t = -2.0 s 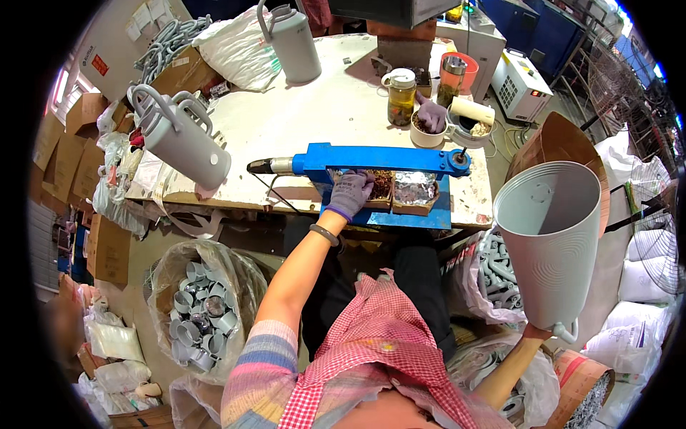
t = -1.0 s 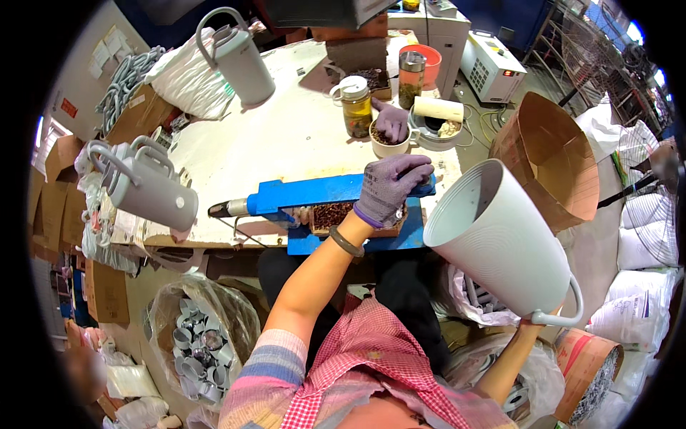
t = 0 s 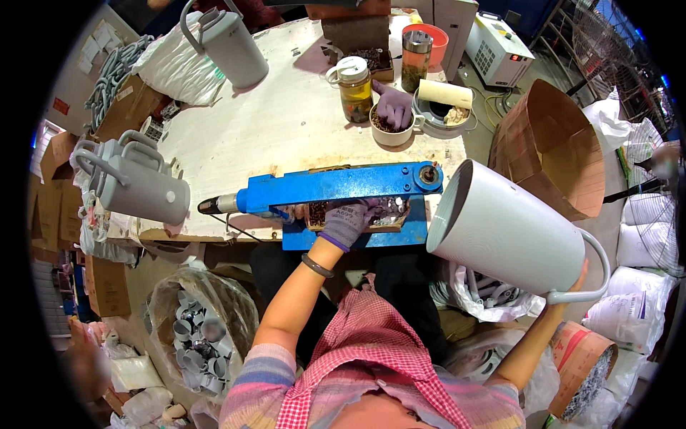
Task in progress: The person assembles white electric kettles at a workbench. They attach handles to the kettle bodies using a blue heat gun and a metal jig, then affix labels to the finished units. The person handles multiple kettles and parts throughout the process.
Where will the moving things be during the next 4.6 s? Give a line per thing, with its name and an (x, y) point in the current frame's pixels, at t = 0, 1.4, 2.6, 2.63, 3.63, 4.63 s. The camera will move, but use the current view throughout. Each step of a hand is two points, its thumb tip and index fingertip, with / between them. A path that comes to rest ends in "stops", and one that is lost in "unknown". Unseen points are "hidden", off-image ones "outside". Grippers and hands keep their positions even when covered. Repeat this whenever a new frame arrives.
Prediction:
grey kettle body with carry handle: (506, 231) (499, 230) (499, 228) (500, 225) (374, 176) (373, 176)
left hand: (378, 210)/(376, 200) (431, 171)/(434, 153) (421, 174)/(433, 143) (421, 172)/(431, 139) (282, 202)/(295, 205) (280, 208)/(294, 220)
right hand: (577, 263)/(579, 249) (579, 264)/(571, 248) (579, 259)/(571, 244) (580, 254)/(572, 240) (483, 175)/(476, 158) (480, 179)/(474, 163)

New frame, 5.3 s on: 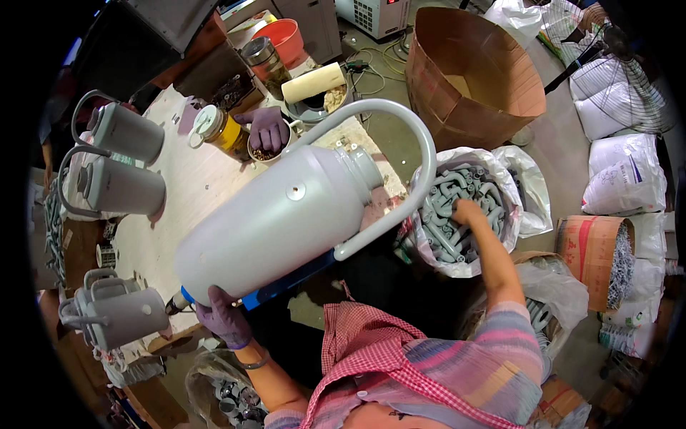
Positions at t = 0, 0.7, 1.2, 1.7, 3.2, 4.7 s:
grey kettle body with carry handle: (277, 223) (264, 218) (274, 222) (249, 252) (243, 254) (423, 229)
grey plastic side handle: hidden (488, 241) (502, 202) (189, 171) (202, 224) (475, 195)
left hand: (206, 288)/(203, 273) (204, 285)/(200, 273) (216, 280)/(213, 270) (224, 275)/(221, 266) (239, 277)/(232, 265) (283, 242)/(281, 236)
right hand: (457, 209)/(459, 204) (475, 260)/(478, 243) (500, 219)/(501, 200) (187, 171)/(211, 172) (197, 241)/(207, 213) (474, 203)/(482, 197)

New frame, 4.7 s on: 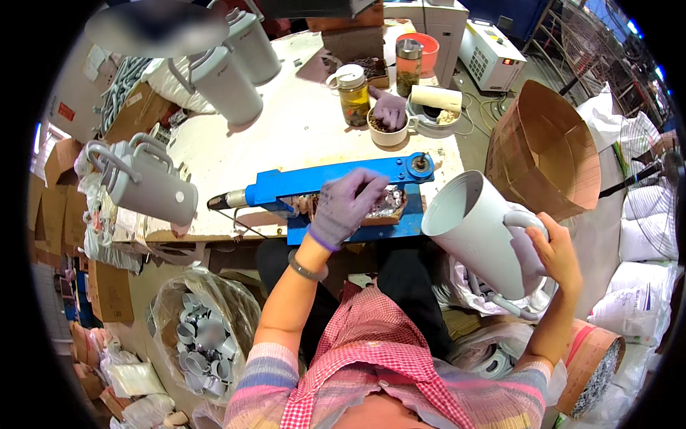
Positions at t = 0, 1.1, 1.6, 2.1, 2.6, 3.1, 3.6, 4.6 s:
grey kettle body with carry handle: (485, 236) (466, 233) (470, 246) (470, 241) (479, 235) (486, 194) (452, 171) (441, 170)
grey plastic side handle: (531, 225) (510, 227) (511, 241) (510, 240) (519, 236) (517, 174) (457, 133) (450, 144)
left hand: (384, 188)/(381, 184) (427, 158)/(423, 145) (370, 204)/(365, 197) (368, 205)/(364, 200) (418, 161)/(421, 145) (420, 162)/(415, 138) (401, 168)/(401, 180) (406, 173)/(410, 181)
right hand: (529, 229)/(534, 230) (510, 233)/(513, 233) (509, 245)/(515, 244) (508, 246)/(514, 246) (516, 242)/(521, 241) (514, 174)/(523, 180) (441, 135)/(460, 136) (435, 140)/(463, 150)

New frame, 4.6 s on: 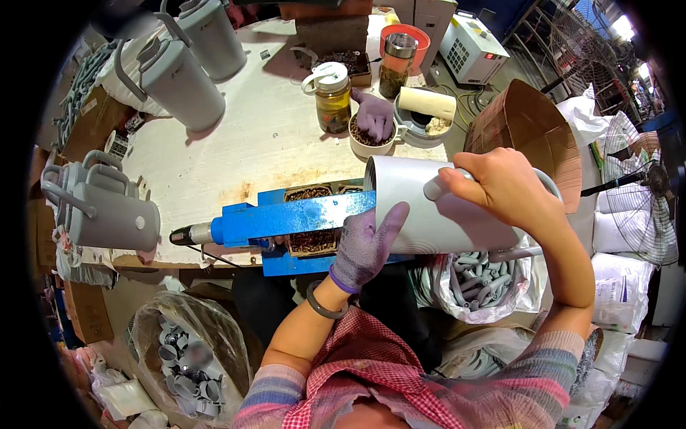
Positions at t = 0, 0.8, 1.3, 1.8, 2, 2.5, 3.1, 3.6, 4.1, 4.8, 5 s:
grey kettle body with carry handle: (445, 207) (449, 199) (508, 375) (375, 322) (361, 298) (335, 253) (316, 347) (298, 354) (263, 355) (207, 423) outside
grey plastic side handle: (459, 179) (463, 176) (574, 323) (404, 264) (362, 244) (351, 219) (263, 336) (220, 350) (232, 386) outside outside
round grey base cap: hidden hidden hidden (483, 370) (471, 355) (479, 360) (441, 355) (393, 367) (369, 313) (250, 372) (240, 372)
left hand: (403, 209)/(404, 213) (426, 218)/(411, 191) (411, 324)/(419, 315) (327, 328)/(329, 305) (316, 318)/(314, 296) (348, 295)/(348, 273) (220, 347)/(223, 330) (222, 365)/(225, 349) (191, 408)/(178, 388) outside outside
right hand: (445, 178)/(469, 182) (458, 163)/(475, 168) (521, 280)/(498, 292) (507, 351)/(509, 349) (462, 359)/(465, 357) (484, 370)/(480, 365) (435, 392)/(444, 364) (382, 407)/(401, 379) (368, 362)/(356, 326) (281, 404)/(244, 361) outside/(225, 410)

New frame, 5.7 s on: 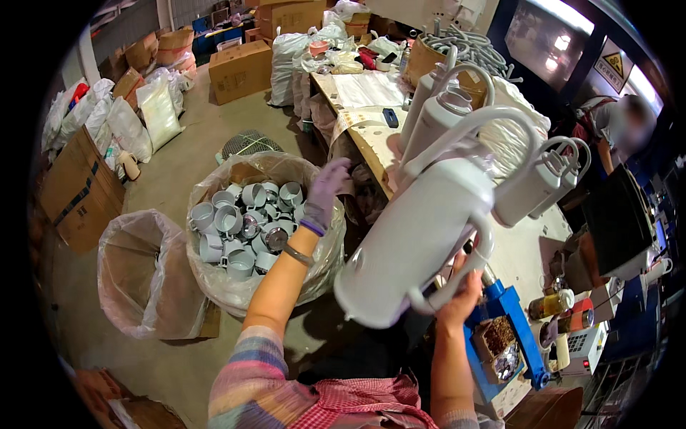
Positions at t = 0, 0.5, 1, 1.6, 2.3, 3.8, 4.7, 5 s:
grey kettle body with carry handle: (413, 241) (445, 174) (471, 157) (470, 153) (470, 153) (470, 153) (411, 151) (336, 268)
grey plastic side handle: (463, 273) (439, 196) (458, 167) (457, 158) (457, 158) (457, 158) (353, 135) (315, 252)
round grey base cap: (362, 302) (391, 205) (431, 198) (436, 195) (436, 195) (436, 195) (424, 234) (340, 346)
strip of label stickers: (359, 120) (359, 120) (367, 119) (375, 145) (396, 189) (397, 229) (394, 228) (390, 216)
blue slotted metal block: (390, 117) (390, 117) (390, 117) (390, 117) (384, 116) (426, 205) stops
left hand: (345, 171)/(351, 162) (368, 157)/(358, 146) (374, 134)/(360, 121) (402, 178)/(393, 171) (383, 126)/(380, 118) (412, 181)/(412, 168) (351, 110)/(382, 130) (320, 216)/(332, 232)
right hand: (476, 268)/(473, 237) (420, 205)/(431, 200) (438, 185)/(454, 175) (416, 199)/(422, 189) (390, 209)/(397, 199) (413, 232)/(420, 224) (416, 228)/(417, 226) (419, 229)/(420, 227)

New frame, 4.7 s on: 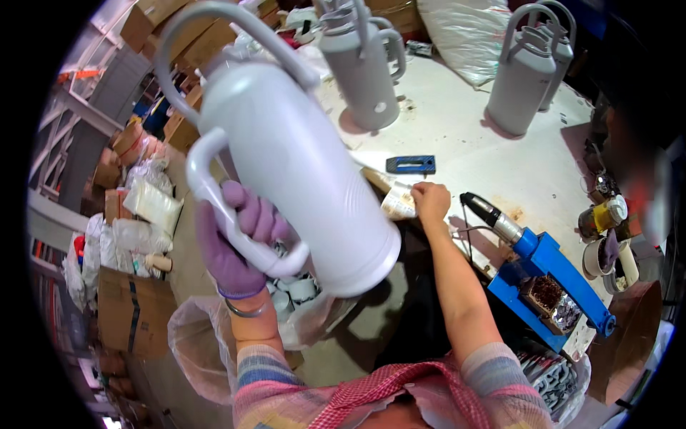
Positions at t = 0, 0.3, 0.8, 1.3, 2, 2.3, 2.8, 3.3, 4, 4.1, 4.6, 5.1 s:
grey kettle body with carry handle: (298, 177) (318, 315) (340, 342) (338, 345) (331, 345) (330, 347) (332, 344) (225, 156) (322, 74) (310, 65) stops
grey plastic side handle: (227, 214) (299, 303) (355, 321) (353, 325) (347, 326) (347, 325) (340, 325) (229, 166) (297, 85) (298, 84) (304, 83) (304, 83)
round grey base cap: (367, 270) (365, 373) (396, 395) (395, 396) (392, 396) (392, 396) (390, 395) (271, 199) (337, 111) stops
strip of label stickers: (394, 198) (382, 192) (386, 194) (386, 194) (386, 194) (386, 194) (386, 194) (386, 194) (395, 196) (390, 198) (394, 199) (387, 192)
barcode label sticker: hidden hidden (405, 369) (398, 372) (400, 374) (398, 373) (382, 375) (262, 198) (330, 103) (330, 104) (327, 105) (323, 108)
grey kettle with two handles: (361, 73) (361, 73) (361, 73) (361, 73) (361, 73) (361, 73) (361, 73) (361, 73) (361, 73) (361, 73) (358, 77) (280, 218)
left hand: (199, 203)/(238, 196) (281, 273)/(304, 277) (343, 296)/(364, 296) (343, 300)/(362, 302) (335, 300)/(356, 301) (335, 303)/(356, 303) (341, 308)/(354, 309) (225, 154)/(246, 165) (301, 73)/(286, 74) (335, 64)/(301, 58) (362, 53)/(336, 43) (206, 217)/(203, 199)
right hand: (413, 191)/(415, 189) (412, 199)/(413, 195) (395, 369)/(394, 347) (387, 370)/(388, 351) (388, 370)/(392, 352) (385, 368)/(388, 351) (399, 370)/(410, 329) (399, 231)/(411, 224) (418, 204)/(423, 192) (419, 200)/(424, 191) (416, 202)/(417, 196) (413, 201)/(415, 201)

